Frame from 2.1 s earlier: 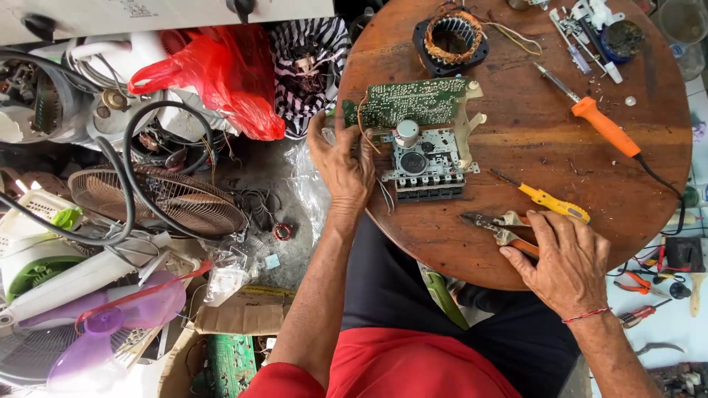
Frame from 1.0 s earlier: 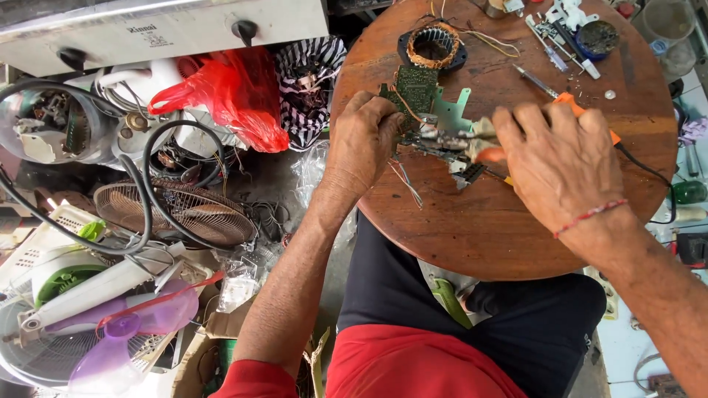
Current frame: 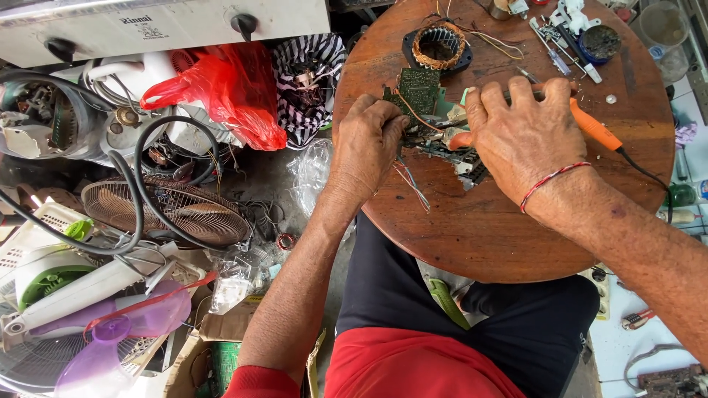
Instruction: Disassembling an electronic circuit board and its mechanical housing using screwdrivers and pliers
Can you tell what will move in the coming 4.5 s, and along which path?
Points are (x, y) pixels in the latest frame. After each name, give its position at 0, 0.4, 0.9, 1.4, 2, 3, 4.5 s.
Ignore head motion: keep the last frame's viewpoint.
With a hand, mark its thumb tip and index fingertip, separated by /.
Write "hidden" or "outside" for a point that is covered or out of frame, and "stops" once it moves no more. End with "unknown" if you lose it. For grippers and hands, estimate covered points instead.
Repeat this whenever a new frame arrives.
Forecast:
green circuit board with cassette mechanism: (431, 124) (430, 126) (418, 122) (423, 128) (439, 150) (447, 146) (456, 135)
orange-handled cutting pliers: (456, 130) (453, 136) (526, 186) (523, 203) (518, 222) stops
bundle of thin coloured wires: (412, 185) (409, 187) (392, 174) (392, 187) (312, 178) (437, 44) (437, 44)
left hand: (405, 119)/(402, 124) (402, 121)/(400, 124) (370, 119)/(371, 125) (364, 143)/(366, 150) (293, 136)/(303, 143) (418, 136)/(437, 125) (426, 174)/(435, 157)
right hand: (477, 133)/(473, 86) (451, 150)/(488, 109) (523, 214)/(548, 184) (479, 209)/(511, 158) (490, 177)/(472, 142) (470, 156)/(462, 118) (452, 116)/(453, 77)

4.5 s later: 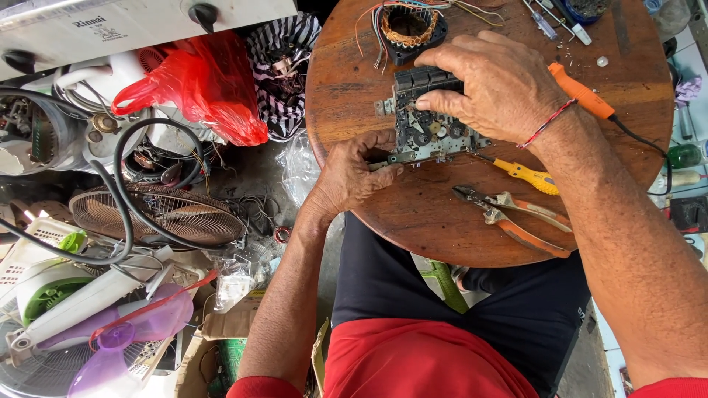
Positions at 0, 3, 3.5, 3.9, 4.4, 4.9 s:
green circuit board with cassette mechanism: (429, 122) (429, 123) (427, 124) (431, 126) (423, 141) (418, 166)
right hand: (422, 101)/(421, 58) (432, 104)/(436, 58) (431, 102)/(436, 57) (427, 107)/(437, 70) (435, 128)/(441, 94) (504, 188)/(477, 167)

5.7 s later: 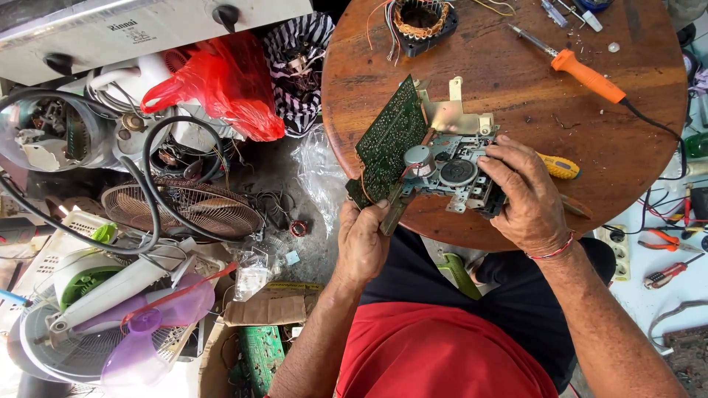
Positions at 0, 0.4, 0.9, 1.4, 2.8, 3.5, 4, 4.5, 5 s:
green circuit board with cassette mechanism: (426, 157) (425, 162) (428, 157) (430, 161) (433, 168) (426, 144) (426, 137) (431, 142) (432, 140)
yellow screwdriver: (555, 166) (555, 166) (555, 166) (555, 166) (555, 166) (541, 158) (590, 173) (551, 165) (547, 161)
left hand: (386, 201)/(382, 193) (379, 200)/(371, 196) (380, 209)/(365, 198) (378, 216)/(376, 177) (409, 168)/(383, 148) (430, 118)/(409, 132) (436, 122)/(401, 93) (441, 129)/(411, 91) (439, 129)/(407, 98)
right hand: (486, 178)/(477, 157) (489, 174)/(492, 150) (493, 176)/(502, 155) (497, 192)/(505, 173) (464, 189)/(453, 177) (548, 174)/(555, 146) (587, 189)/(611, 164) (534, 178)/(567, 146) (533, 177)/(560, 146)

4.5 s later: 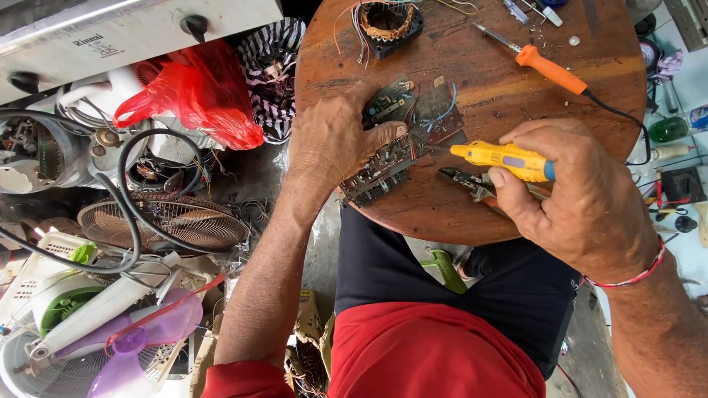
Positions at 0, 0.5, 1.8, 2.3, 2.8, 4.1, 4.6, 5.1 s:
green circuit board with cassette mechanism: (400, 142) (401, 140) (404, 149) (386, 156) (416, 182) (390, 159) (399, 161) (395, 157)
yellow screwdriver: (498, 158) (495, 156) (478, 174) (464, 224) (481, 252) (469, 239) (484, 232) (482, 222)
left hand: (408, 129)/(378, 92) (407, 128)/(375, 99) (413, 145)/(381, 117) (421, 183)/(406, 168) (411, 227)/(425, 196) (399, 218)/(407, 180) (410, 204)/(418, 165) (409, 202)/(414, 174)
right hand: (496, 171)/(521, 139) (494, 171)/(516, 139) (486, 209)/(490, 149) (459, 235)/(452, 220) (478, 272)/(468, 239) (476, 264)/(470, 220) (494, 255)/(470, 213) (486, 236)/(460, 204)

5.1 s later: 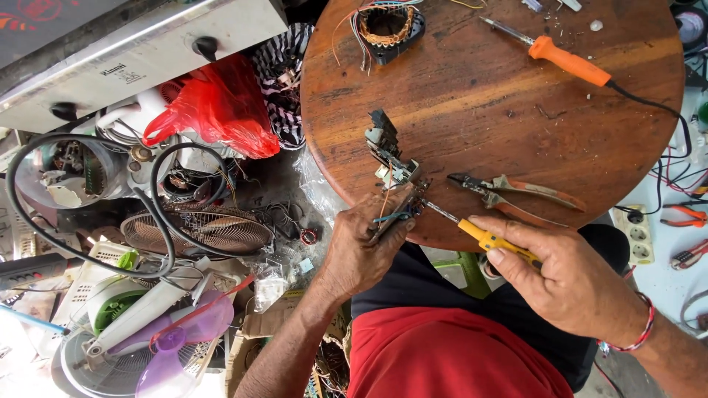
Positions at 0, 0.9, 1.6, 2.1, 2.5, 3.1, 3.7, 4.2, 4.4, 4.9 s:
yellow screwdriver: (485, 238) (483, 217) (505, 228) (505, 227) (510, 226) (515, 224) (511, 218) (523, 213) (544, 205) (529, 218)
left hand: (409, 217)/(414, 189) (409, 214)/(410, 195) (404, 211)/(392, 218) (405, 211)/(399, 200) (406, 210)/(402, 194) (410, 209)/(406, 188) (412, 208)/(409, 190) (411, 208)/(401, 212) (409, 207)/(396, 221) (383, 207)/(372, 206)
right hand: (492, 250)/(465, 216) (496, 230)/(477, 218) (525, 253)/(537, 219) (542, 250)/(547, 223) (537, 255)/(550, 216) (538, 251)/(556, 212) (552, 231)/(554, 207) (543, 230)/(572, 212) (568, 222)/(600, 206) (557, 231)/(564, 209)

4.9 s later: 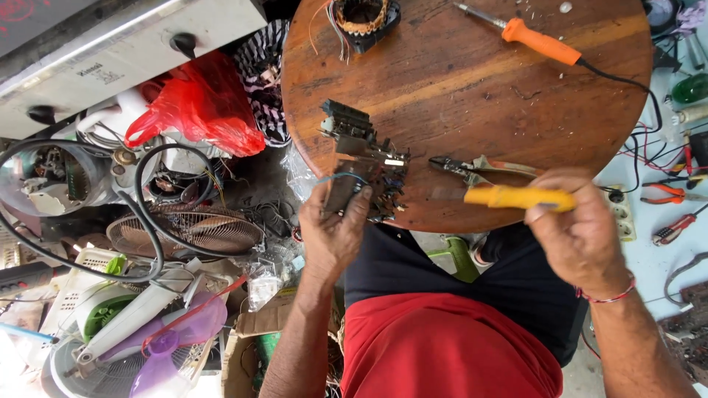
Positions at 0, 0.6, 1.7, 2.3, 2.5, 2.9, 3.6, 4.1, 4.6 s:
green circuit board with cassette mechanism: (363, 159) (331, 168) (352, 172) (344, 169) (343, 168) (349, 165) (374, 162) (374, 150) (341, 146)
yellow screwdriver: (509, 197) (502, 223) (433, 203) (459, 195) (467, 199) (475, 202) (489, 208) (495, 193) (473, 197)
left hand: (366, 193)/(356, 192) (316, 187)/(313, 183) (297, 184)/(306, 193) (296, 182)/(294, 210) (291, 179)/(304, 166) (335, 190)/(324, 172) (366, 194)/(370, 176) (371, 192)/(378, 164) (378, 191)/(367, 219)
right hand: (535, 208)/(541, 187) (528, 230)/(531, 211) (449, 224)/(467, 204) (473, 216)/(489, 193) (482, 219)/(498, 196) (489, 221)/(504, 201) (502, 218)/(486, 188) (504, 205)/(486, 180) (481, 210)/(473, 180)

